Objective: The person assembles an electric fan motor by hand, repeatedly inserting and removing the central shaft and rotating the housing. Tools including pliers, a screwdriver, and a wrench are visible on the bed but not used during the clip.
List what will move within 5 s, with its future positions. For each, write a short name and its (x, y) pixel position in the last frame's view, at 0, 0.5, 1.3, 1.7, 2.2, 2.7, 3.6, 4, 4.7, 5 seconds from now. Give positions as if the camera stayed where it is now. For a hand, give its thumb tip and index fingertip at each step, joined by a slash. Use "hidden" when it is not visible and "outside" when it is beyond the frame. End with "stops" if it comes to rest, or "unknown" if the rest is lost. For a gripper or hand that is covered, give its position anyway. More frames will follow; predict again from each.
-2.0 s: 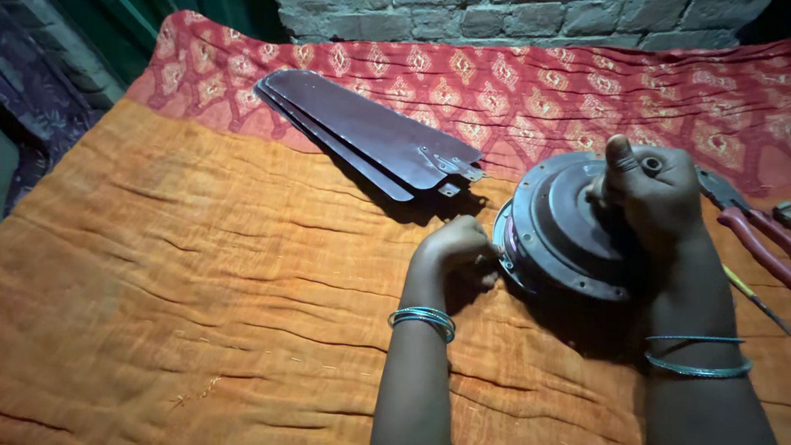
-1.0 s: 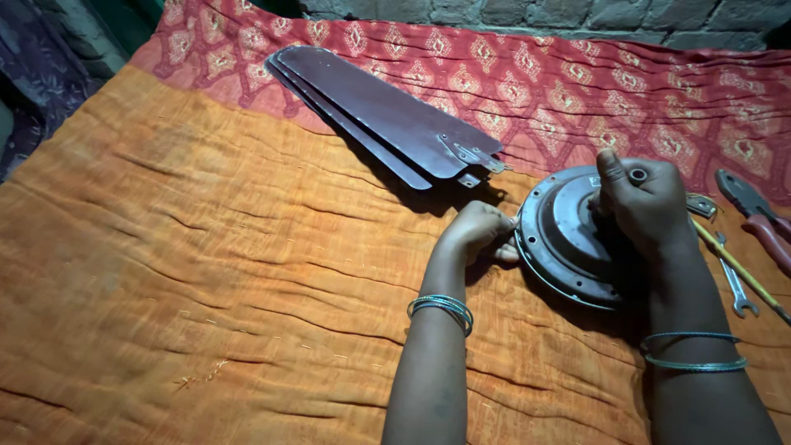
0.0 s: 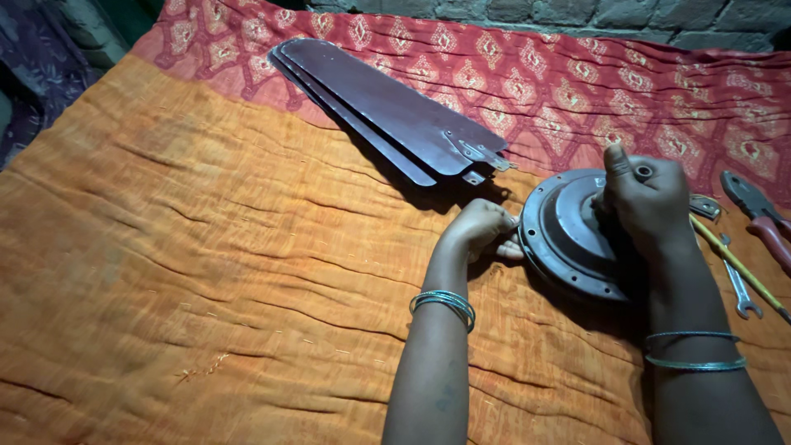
left hand: (518, 219)/(520, 229) (510, 213)/(519, 226) (520, 217)/(521, 231) (521, 224)/(520, 233) (521, 228)/(519, 233) (521, 221)/(520, 233) (524, 223)/(524, 231) (534, 238)/(526, 241) (530, 203)/(522, 231) (544, 197)/(528, 216)
right hand: (611, 149)/(611, 198) (607, 152)/(608, 200) (607, 146)/(606, 193) (597, 153)/(599, 197) (590, 162)/(595, 203) (594, 172)/(589, 205) (593, 183)/(601, 211) (598, 207)/(608, 204) (633, 201)/(650, 213) (639, 197)/(637, 216)

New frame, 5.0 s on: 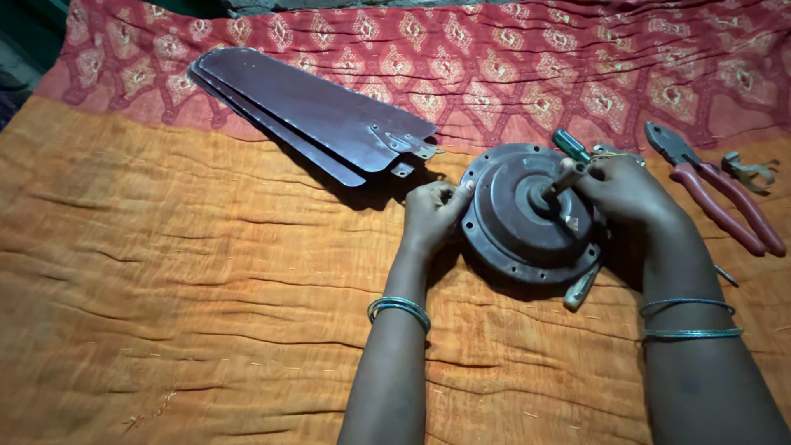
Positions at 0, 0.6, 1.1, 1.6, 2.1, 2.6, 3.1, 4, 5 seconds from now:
round metal fan motor housing with shaft: (533, 213) (529, 232) (527, 236) (508, 244) (506, 243) (500, 246) (499, 250) (503, 259) (501, 216)
left hand: (472, 185)/(463, 204) (463, 186)/(449, 213) (459, 187)/(448, 215) (450, 203)/(420, 235) (461, 182)/(448, 204) (458, 181)/(438, 199) (457, 185)/(436, 200) (454, 209)/(437, 233) (443, 174)/(427, 199)
right hand: (566, 170)/(570, 188) (572, 185)/(588, 198) (576, 189)/(586, 204) (562, 196)/(563, 197) (554, 183)/(541, 183) (561, 186)/(546, 179) (565, 188)/(546, 183) (546, 213)/(545, 220) (542, 176)/(549, 171)

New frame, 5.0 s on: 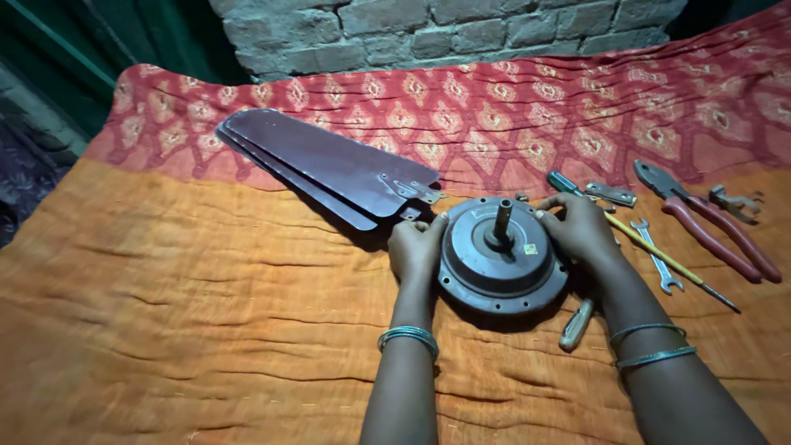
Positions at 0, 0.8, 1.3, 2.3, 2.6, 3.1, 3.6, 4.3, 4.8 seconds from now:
small metal screw: hidden (580, 241) (580, 241) (580, 241) (580, 241) (577, 239) (565, 270) (559, 273) hidden
left hand: (446, 217)/(432, 239) (463, 219)/(448, 225) (460, 213)/(455, 209) stops
right hand: (537, 217)/(544, 212) (653, 200)/(654, 207) (663, 210)/(666, 216) (578, 238)/(584, 235) (593, 239)/(596, 228) (576, 241)/(581, 239) (577, 272)/(566, 269) (569, 273)/(567, 266) (564, 281)/(574, 276)

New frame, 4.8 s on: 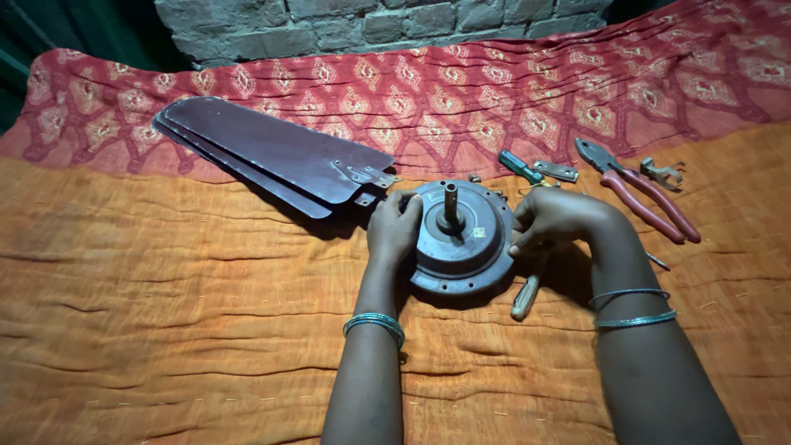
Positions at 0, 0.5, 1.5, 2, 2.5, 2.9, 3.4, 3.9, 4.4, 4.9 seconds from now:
left hand: (418, 196)/(410, 195) (415, 197)/(404, 204) (410, 193)/(398, 201) (409, 193)/(398, 202) (409, 194)/(398, 201) (409, 194)/(398, 202) (409, 194)/(398, 201) (409, 194)/(397, 200) (409, 194)/(393, 199) (422, 218)/(425, 202)
right hand: (517, 254)/(526, 248) (527, 241)/(514, 224) (516, 233)/(530, 233) (524, 234)/(517, 226) (524, 233)/(519, 220) (522, 233)/(529, 226) (520, 233)/(518, 227) (518, 236)/(527, 229) (518, 239)/(525, 230) (523, 225)/(524, 218)

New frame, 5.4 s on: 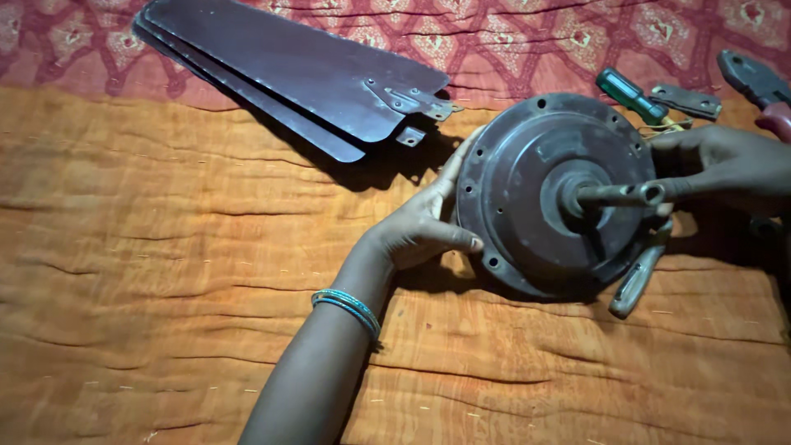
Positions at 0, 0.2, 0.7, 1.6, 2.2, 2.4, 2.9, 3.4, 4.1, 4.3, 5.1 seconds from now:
round metal fan motor housing with shaft: (559, 195) (564, 198) (574, 215) (568, 223) (559, 229) (547, 229) (562, 224) (608, 179) (634, 146) (650, 143) (543, 187)
left hand: (477, 248)/(481, 136) (478, 260)/(482, 136) (479, 267)/(493, 152) (485, 239)/(502, 168) (456, 152)/(498, 169) (436, 141)/(493, 153) (457, 147)/(521, 142) (529, 154)/(531, 83) (569, 166)/(627, 159) (564, 160)/(641, 159) (478, 175)/(528, 147)
right hand: (654, 194)/(621, 171) (656, 198)/(632, 168) (666, 224)/(641, 190) (628, 198)/(618, 134) (598, 126)/(603, 186) (609, 120)/(610, 188) (678, 86)/(671, 166) outside/(787, 137) outside outside (651, 166)/(640, 157)

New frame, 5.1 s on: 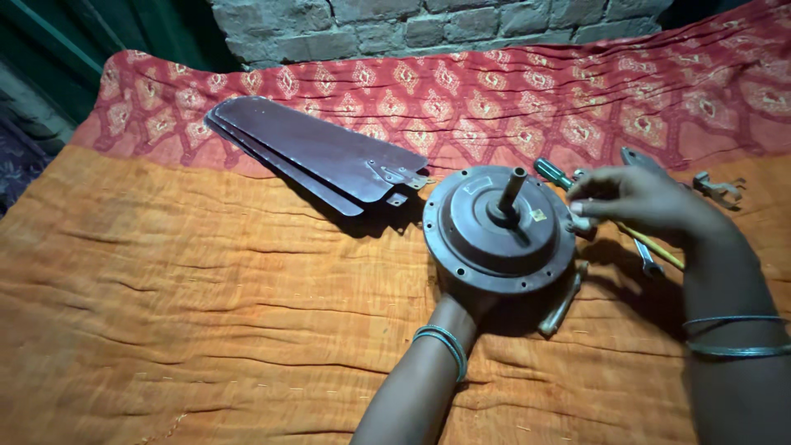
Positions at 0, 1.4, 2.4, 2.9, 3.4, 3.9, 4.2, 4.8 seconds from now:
round metal fan motor housing with shaft: (499, 227) (496, 221) (527, 235) (523, 238) (530, 236) (531, 225) (539, 221) (534, 228)
left hand: (451, 217)/(487, 198) (441, 175)/(500, 173) (458, 183)/(501, 185) (452, 182)/(502, 182) (445, 216)/(525, 202) (464, 204)/(540, 187) (475, 212)/(534, 199) (462, 214)/(533, 202)
right hand: (570, 212)/(566, 207) (574, 154)/(552, 182) (613, 141)/(606, 195) (609, 143)/(610, 202) (625, 141)/(619, 194) (664, 126)/(648, 185) (678, 121)/(661, 177) (654, 130)/(641, 181)

